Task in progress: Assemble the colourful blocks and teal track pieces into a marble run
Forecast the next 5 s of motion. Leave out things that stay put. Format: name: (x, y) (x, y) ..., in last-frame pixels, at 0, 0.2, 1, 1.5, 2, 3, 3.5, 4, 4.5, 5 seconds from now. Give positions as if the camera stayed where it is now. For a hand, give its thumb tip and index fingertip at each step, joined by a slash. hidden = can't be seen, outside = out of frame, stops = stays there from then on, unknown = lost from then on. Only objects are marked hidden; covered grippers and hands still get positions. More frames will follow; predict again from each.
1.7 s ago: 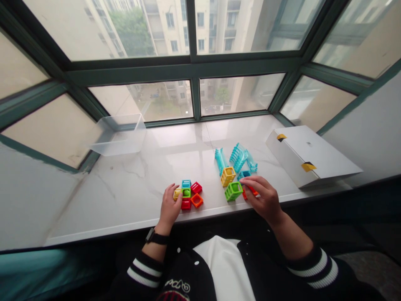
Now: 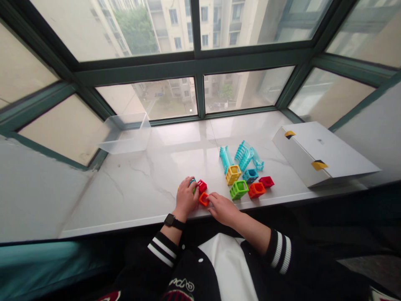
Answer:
orange block: (204, 199) (207, 202) (203, 200) (207, 196) (206, 195) (259, 184) (266, 184) (261, 185) stops
left hand: (197, 187)/(200, 186) (198, 187)/(199, 186) (198, 189)/(199, 184) (195, 193)/(199, 187) (203, 196)/(204, 189) (205, 185)/(206, 181) (201, 185)/(200, 180) unknown
right hand: (210, 209)/(205, 203) (210, 207)/(208, 203) (209, 208)/(208, 199) (214, 206)/(209, 190) (214, 202)/(209, 189) (255, 190)/(263, 173) (261, 190)/(268, 175) (257, 190)/(264, 176) (254, 192)/(264, 176) (253, 191)/(261, 178)

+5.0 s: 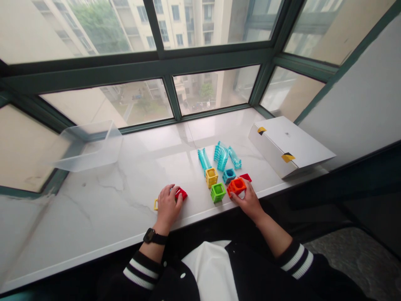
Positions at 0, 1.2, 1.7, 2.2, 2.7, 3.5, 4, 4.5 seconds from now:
blue block: (167, 193) (167, 193) (167, 193) (167, 193) (167, 193) (175, 194) (181, 198) (188, 202)
red block: (182, 194) (182, 194) (182, 194) (182, 194) (182, 194) (183, 207) stops
yellow block: (156, 204) (156, 204) (156, 204) (156, 204) (156, 204) (161, 200) (163, 197) (163, 196)
left hand: (180, 194)/(180, 188) (180, 194)/(180, 188) (180, 195)/(181, 189) (154, 200)/(155, 192) (165, 204)/(162, 195) (177, 205)/(179, 192) (176, 208)/(184, 191) (176, 207)/(179, 192)
right hand: (232, 192)/(239, 178) (233, 192)/(243, 175) (243, 188)/(256, 168) (200, 209)/(189, 200) (190, 224)/(179, 214) (193, 220)/(185, 204) (191, 209)/(184, 198) (197, 203)/(193, 202)

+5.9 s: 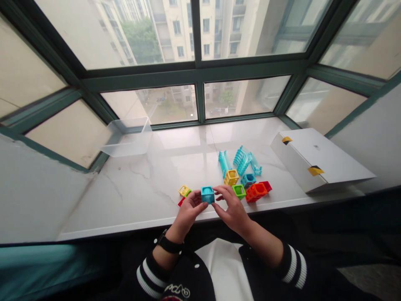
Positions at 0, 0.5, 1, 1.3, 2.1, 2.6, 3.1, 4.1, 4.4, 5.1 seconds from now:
blue block: (207, 195) (224, 182) (257, 170) (267, 164) (253, 172) stops
left hand: (208, 202)/(205, 193) (224, 188)/(219, 174) (255, 176)/(250, 164) (252, 173)/(248, 162) (244, 161)/(246, 166) (238, 161)/(242, 166) (197, 171)/(206, 171) (173, 191)/(181, 189) (177, 194)/(182, 190) (175, 191)/(176, 188)
right hand: (215, 203)/(212, 189) (229, 189)/(230, 171) (258, 176)/(260, 160) (267, 170)/(270, 158) (257, 176)/(251, 167) (256, 177)/(250, 168) (256, 179)/(250, 169) (254, 182)/(249, 165) (254, 182)/(249, 166) (268, 173)/(261, 161)

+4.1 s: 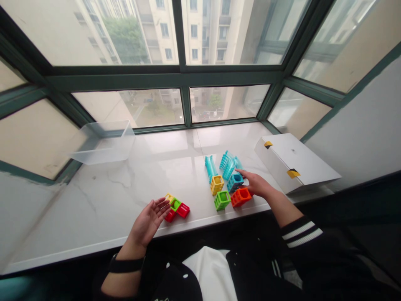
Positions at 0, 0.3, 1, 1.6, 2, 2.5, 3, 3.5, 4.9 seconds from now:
red block: (184, 211) (184, 211) (184, 211) (186, 210) (190, 209) (194, 206) (192, 206) (205, 201) (254, 187)
green block: (176, 205) (176, 205) (176, 205) (178, 204) (183, 203) (183, 205) hidden hidden (188, 201)
yellow block: (170, 199) (170, 199) (170, 199) (172, 197) (176, 197) (179, 199) (175, 200) (175, 200) hidden
left hand: (156, 202)/(164, 199) (160, 204)/(166, 199) (158, 201)/(159, 198) (179, 204)/(176, 193) (181, 203)/(181, 193) (180, 202)/(177, 190) (186, 208)/(187, 195) (203, 209)/(198, 195) (191, 201)/(190, 197)
right hand: (240, 187)/(235, 170) (240, 187)/(234, 171) (251, 178)/(245, 166) (188, 219)/(184, 206) (194, 215)/(190, 210) (198, 215)/(190, 199) (198, 215)/(192, 199) (200, 210)/(204, 188) (250, 192)/(254, 180)

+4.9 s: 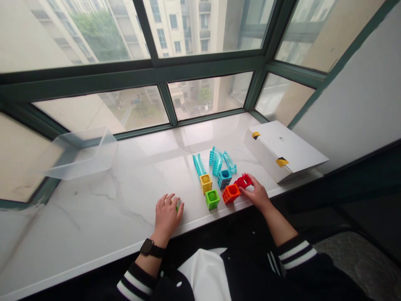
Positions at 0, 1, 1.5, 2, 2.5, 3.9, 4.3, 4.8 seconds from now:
red block: hidden hidden hidden hidden hidden (173, 220) (178, 218) (185, 220)
left hand: (182, 204)/(180, 200) (181, 204)/(181, 200) (181, 204)/(180, 200) (182, 204)/(180, 200) (182, 204)/(180, 199) (174, 202)/(180, 200) stops
right hand: (240, 187)/(244, 174) (238, 188)/(242, 176) (238, 189)/(241, 178) (238, 188)/(242, 178) (238, 188)/(241, 178) (178, 228)/(172, 222) (182, 229)/(179, 223) (184, 229)/(186, 221)

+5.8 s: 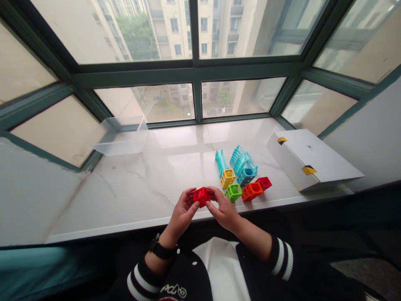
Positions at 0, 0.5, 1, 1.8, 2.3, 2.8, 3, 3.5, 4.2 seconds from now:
red block: (201, 196) (204, 195) (235, 189) (281, 180) (270, 178) stops
left hand: (198, 201)/(196, 189) (200, 196)/(200, 191) (207, 191)/(210, 186) (205, 186)/(203, 187) stops
right hand: (207, 202)/(205, 189) (204, 208)/(207, 184) (230, 196)/(235, 176) (273, 185)/(282, 174) (264, 182)/(272, 173) (262, 183)/(270, 173) stops

